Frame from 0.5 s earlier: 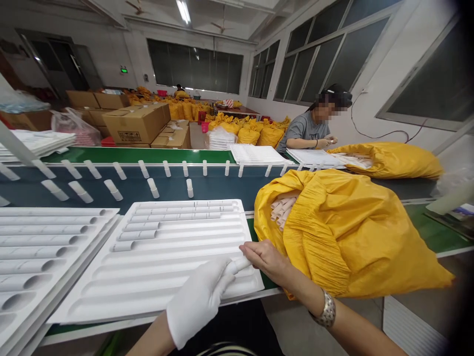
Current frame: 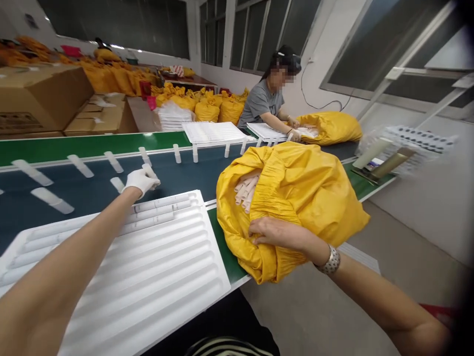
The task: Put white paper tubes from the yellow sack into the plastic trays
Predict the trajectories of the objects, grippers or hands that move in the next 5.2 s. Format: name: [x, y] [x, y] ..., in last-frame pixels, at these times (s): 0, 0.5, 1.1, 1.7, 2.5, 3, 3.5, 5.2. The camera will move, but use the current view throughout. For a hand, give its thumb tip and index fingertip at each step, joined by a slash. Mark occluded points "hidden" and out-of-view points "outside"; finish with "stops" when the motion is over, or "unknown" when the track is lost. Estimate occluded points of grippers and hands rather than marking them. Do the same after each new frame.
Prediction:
white inner tube: hidden [250, 237] [209, 254] [168, 282] outside [170, 351] [187, 257] [90, 205]
white paper tube sleeve: hidden hidden [60, 264] [44, 283] outside [150, 347] [165, 268] [106, 215]
left hand: [166, 176]/[164, 177] [163, 175]/[160, 172] [63, 269]/[79, 257] [51, 282]/[67, 274] [156, 328]/[176, 309] [167, 331]/[183, 302] [171, 247]/[173, 247] [20, 327]/[30, 315]
right hand: [254, 239]/[254, 243] [248, 238]/[252, 244] [213, 246]/[209, 237] [182, 269]/[175, 256] [168, 326]/[174, 294] [189, 325]/[188, 302] [216, 253]/[208, 234] [241, 226]/[238, 231]

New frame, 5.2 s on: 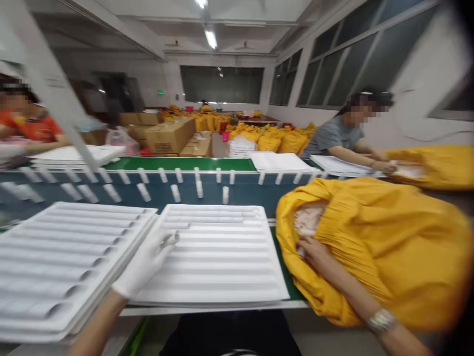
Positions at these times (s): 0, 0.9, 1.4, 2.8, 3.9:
white inner tube: [302, 247] [271, 266] [267, 275] [267, 276] [255, 280]
white paper tube sleeve: [170, 238] [253, 269] [247, 277] [247, 280] [240, 283]
left hand: [181, 243]/[180, 241] [259, 270]/[264, 265] [252, 276]/[258, 281] [240, 290]/[248, 282] [235, 292]/[245, 274]
right hand: [299, 247]/[295, 252] [264, 278]/[259, 263] [266, 285]/[263, 278] [258, 290]/[260, 284] [254, 282]/[263, 294]

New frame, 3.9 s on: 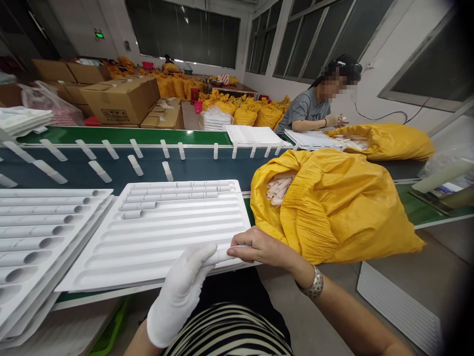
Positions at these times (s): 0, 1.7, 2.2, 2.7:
white inner tube: [227, 253] [201, 158] [195, 151] [195, 151]
white paper tube sleeve: [211, 258] [201, 170] [196, 170] [196, 170]
white inner tube: hidden hidden [267, 203] [240, 220]
left hand: [209, 266]/[218, 248] [207, 170]/[205, 169] [155, 200]/[156, 200] [155, 202]/[154, 205]

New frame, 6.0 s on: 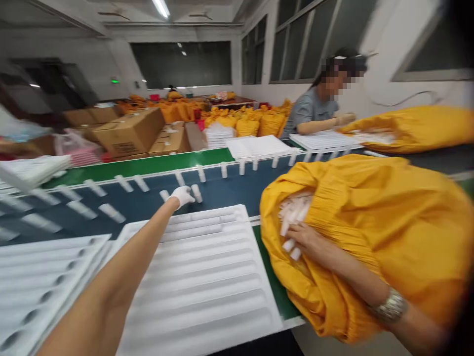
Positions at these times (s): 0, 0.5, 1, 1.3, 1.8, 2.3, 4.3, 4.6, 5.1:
white inner tube: [290, 244] [269, 291] hidden hidden hidden outside [153, 239] stops
white paper tube sleeve: hidden hidden [98, 308] hidden hidden outside [153, 259] stops
white inner tube: hidden hidden hidden hidden hidden hidden [265, 267] [258, 277] [260, 298]
white paper tube sleeve: hidden hidden hidden hidden hidden hidden hidden [219, 303] [226, 317]
right hand: [290, 240]/[283, 243] [272, 250]/[266, 243] [244, 286]/[234, 274] [220, 316]/[217, 299] [237, 344]/[232, 299] [237, 341]/[241, 324] [266, 273]/[257, 262] [261, 288]/[265, 265] [260, 313]/[262, 289]

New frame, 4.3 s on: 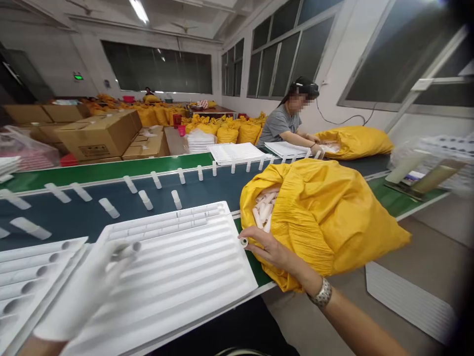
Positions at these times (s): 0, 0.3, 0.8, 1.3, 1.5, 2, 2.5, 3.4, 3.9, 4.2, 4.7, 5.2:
white inner tube: [244, 242] [238, 244] [240, 260] [241, 278] [236, 281] [237, 289] [237, 289] [233, 292] [230, 295] [231, 290] [174, 192] [172, 189]
white paper tube sleeve: hidden [208, 269] [214, 277] [217, 291] [216, 291] [213, 302] [212, 302] [207, 306] [209, 305] [215, 298] [177, 200] [175, 198]
right hand: [245, 246]/[238, 240] [241, 251]/[244, 235] [240, 269]/[242, 255] [234, 281]/[247, 281] [232, 280]/[243, 284] [239, 302]/[232, 285] [239, 290]/[241, 285] [235, 304]/[230, 289] [224, 308]/[228, 295] [222, 306]/[224, 293] [269, 230]/[264, 233] [263, 229]/[258, 233]

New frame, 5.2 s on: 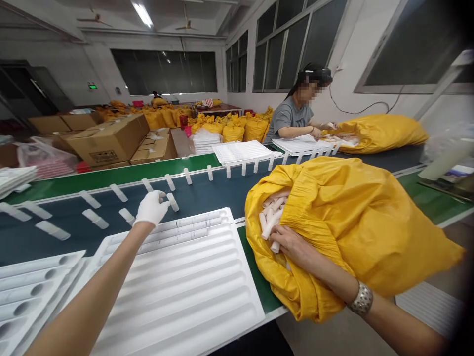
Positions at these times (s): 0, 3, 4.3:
white inner tube: [276, 244] [171, 196] [171, 196]
white inner tube: hidden [280, 256] [222, 309]
white paper tube sleeve: hidden [182, 237] [203, 322]
left hand: [177, 201]/[174, 198] [191, 239]/[188, 242] [211, 314]/[222, 319]
right hand: [272, 241]/[266, 245] [279, 255]/[278, 263] [229, 316]/[196, 288]

